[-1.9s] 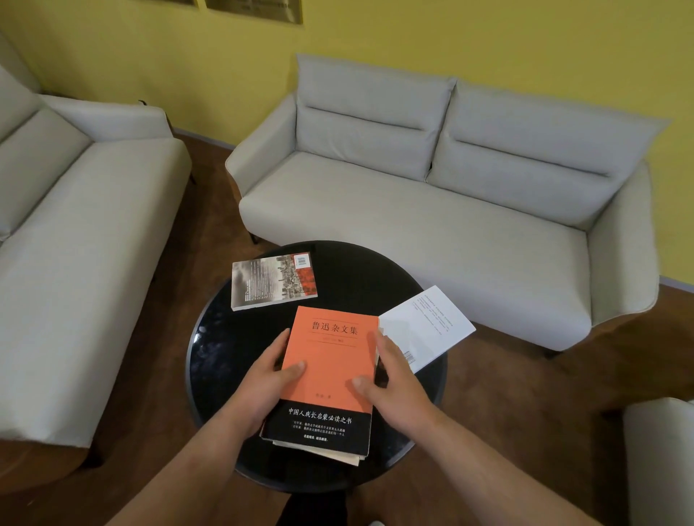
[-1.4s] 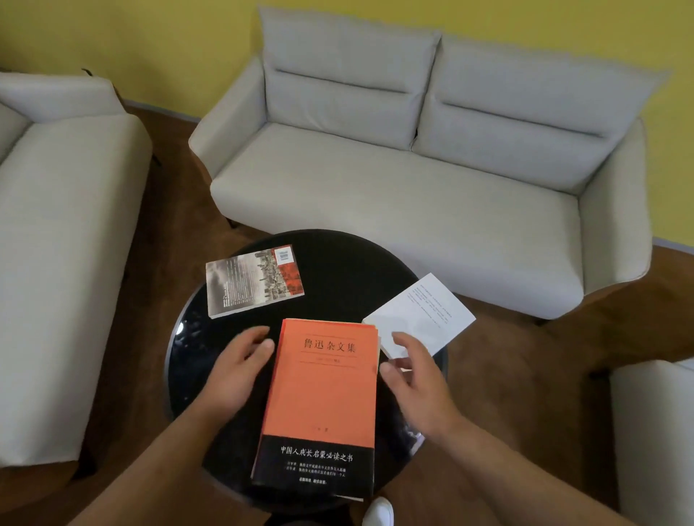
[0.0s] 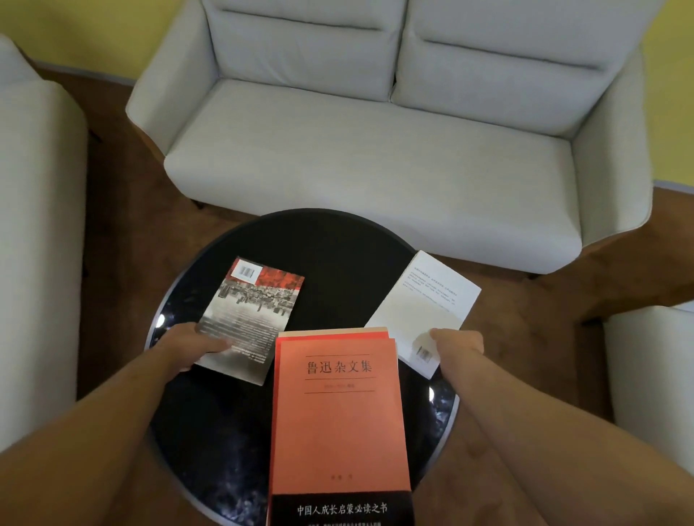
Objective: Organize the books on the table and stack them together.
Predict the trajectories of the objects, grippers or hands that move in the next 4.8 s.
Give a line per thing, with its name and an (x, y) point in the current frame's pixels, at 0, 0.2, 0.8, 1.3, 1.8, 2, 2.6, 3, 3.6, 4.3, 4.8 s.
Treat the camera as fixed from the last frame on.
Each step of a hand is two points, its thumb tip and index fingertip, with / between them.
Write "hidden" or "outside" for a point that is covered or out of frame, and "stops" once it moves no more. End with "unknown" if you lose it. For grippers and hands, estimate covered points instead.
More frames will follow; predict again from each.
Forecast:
red and gray photo-cover book: (249, 319) (251, 314) (223, 313) (337, 458) (352, 467) (358, 513) outside (309, 518) (297, 501) hidden hidden
white book with scales drawing: hidden (418, 303) (465, 295) (511, 342) (510, 411) (453, 445) (393, 442) (383, 440) (371, 477) (346, 433) (342, 429)
left hand: (232, 343)/(218, 339) (224, 330)/(225, 326) (187, 357)/(196, 328) outside/(365, 482) (332, 489)/(280, 474) (331, 506)/(285, 518) (300, 488)/(298, 472) (312, 476)/(304, 424) (317, 479)/(306, 424) (293, 389)/(269, 338) (314, 346)/(307, 342)

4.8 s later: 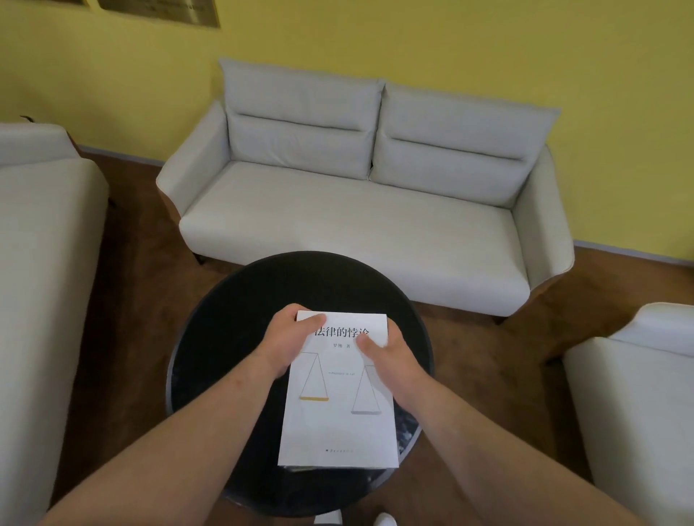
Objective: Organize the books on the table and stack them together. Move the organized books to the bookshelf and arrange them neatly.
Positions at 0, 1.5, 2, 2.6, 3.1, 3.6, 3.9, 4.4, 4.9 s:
white book with scales drawing: (340, 387) (370, 383) (394, 370) (238, 525) outside hidden hidden hidden hidden
left hand: (322, 320)/(316, 320) (341, 362)/(330, 373) (353, 363)/(357, 360) outside unknown
right hand: (355, 338)/(364, 321) (394, 349)/(373, 367) (408, 341)/(390, 359) (234, 493)/(216, 480) outside unknown

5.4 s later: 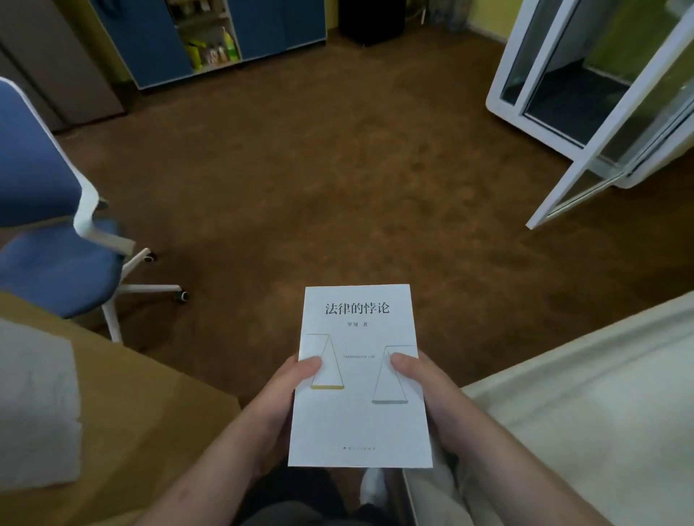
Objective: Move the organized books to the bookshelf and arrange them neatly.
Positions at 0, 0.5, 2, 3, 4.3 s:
white book with scales drawing: (359, 371) (285, 217) outside outside outside
left hand: (324, 350)/(335, 348) (258, 198)/(275, 207) outside outside outside
right hand: (386, 352)/(377, 341) (302, 207)/(305, 212) outside outside outside

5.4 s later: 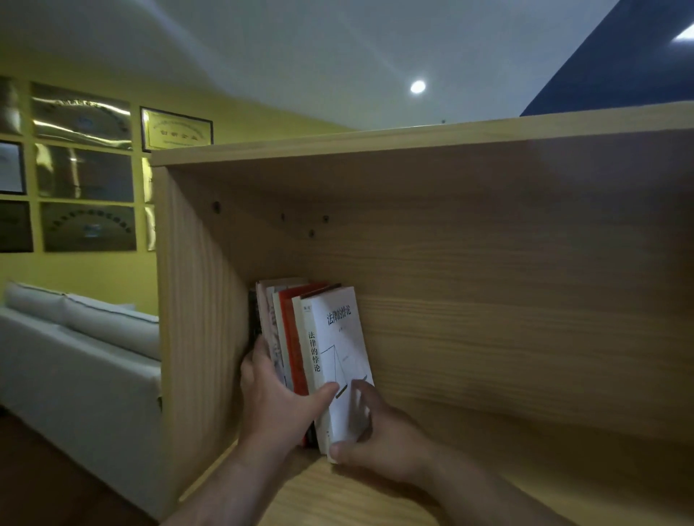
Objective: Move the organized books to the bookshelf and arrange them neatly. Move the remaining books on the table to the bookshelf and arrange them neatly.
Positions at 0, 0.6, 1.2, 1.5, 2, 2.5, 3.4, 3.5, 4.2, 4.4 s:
orange book with black band: (295, 352) (301, 357) (302, 344) (304, 355) (306, 356) (307, 355) (314, 355) stops
red and gray photo-cover book: (306, 363) (315, 360) (315, 358) (317, 360) (319, 357) (321, 356) (333, 365) stops
white book with scales drawing: (338, 363) (341, 354) (339, 354) (340, 354) (341, 350) (341, 350) (353, 366) stops
left hand: (336, 390)/(273, 334) (304, 403)/(283, 338) (321, 397)/(309, 386) (290, 383)/(282, 355) (283, 386)/(283, 358) (300, 411)/(293, 364) outside outside outside outside
right hand: (326, 451)/(350, 373) (333, 426)/(349, 364) (331, 427)/(348, 363) (321, 435)/(350, 360) (317, 427)/(350, 359) (319, 431)/(356, 372) outside outside outside outside

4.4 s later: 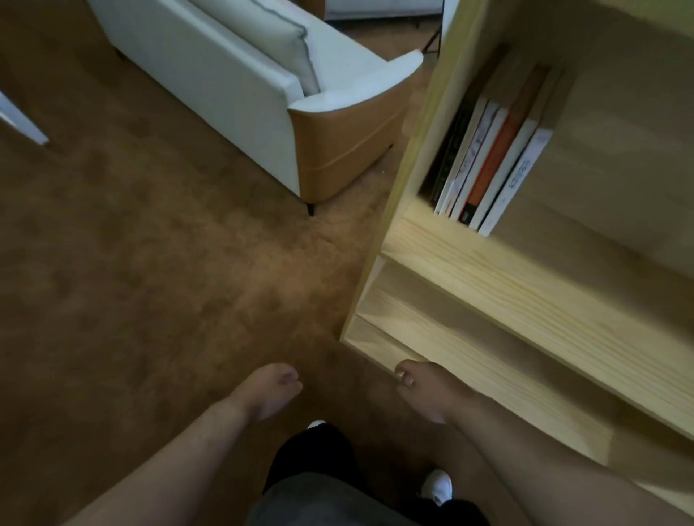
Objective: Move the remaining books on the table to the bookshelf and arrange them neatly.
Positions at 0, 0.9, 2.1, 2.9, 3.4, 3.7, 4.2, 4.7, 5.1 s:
left hand: (297, 380)/(296, 377) (178, 259)/(177, 261) (266, 93)/(270, 99) (384, 56)/(380, 64) (451, 27)/(447, 36) (474, 18)/(468, 26) outside outside outside
right hand: (398, 380)/(393, 370) (273, 249)/(279, 249) (332, 139)/(340, 149) (452, 98)/(456, 106) (510, 59)/(511, 70) (533, 40)/(530, 50) (574, 22)/(572, 32) outside outside

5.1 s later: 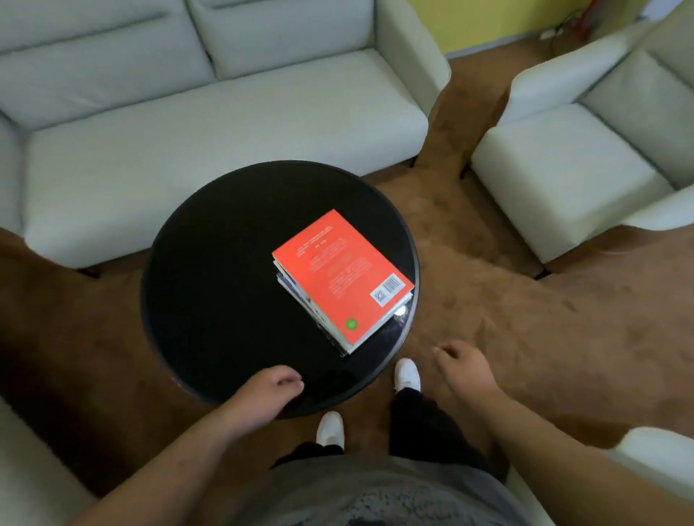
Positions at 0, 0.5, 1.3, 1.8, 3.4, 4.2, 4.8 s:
book stack with red top cover: (342, 282) (341, 290) (344, 290) (382, 335) outside outside hidden
left hand: (303, 380)/(308, 378) (321, 285)/(308, 292) (313, 286)/(333, 288) (359, 328)/(366, 340) outside unknown
right hand: (434, 351)/(429, 359) (368, 252)/(369, 253) (354, 257)/(353, 278) (392, 299)/(388, 324) outside unknown

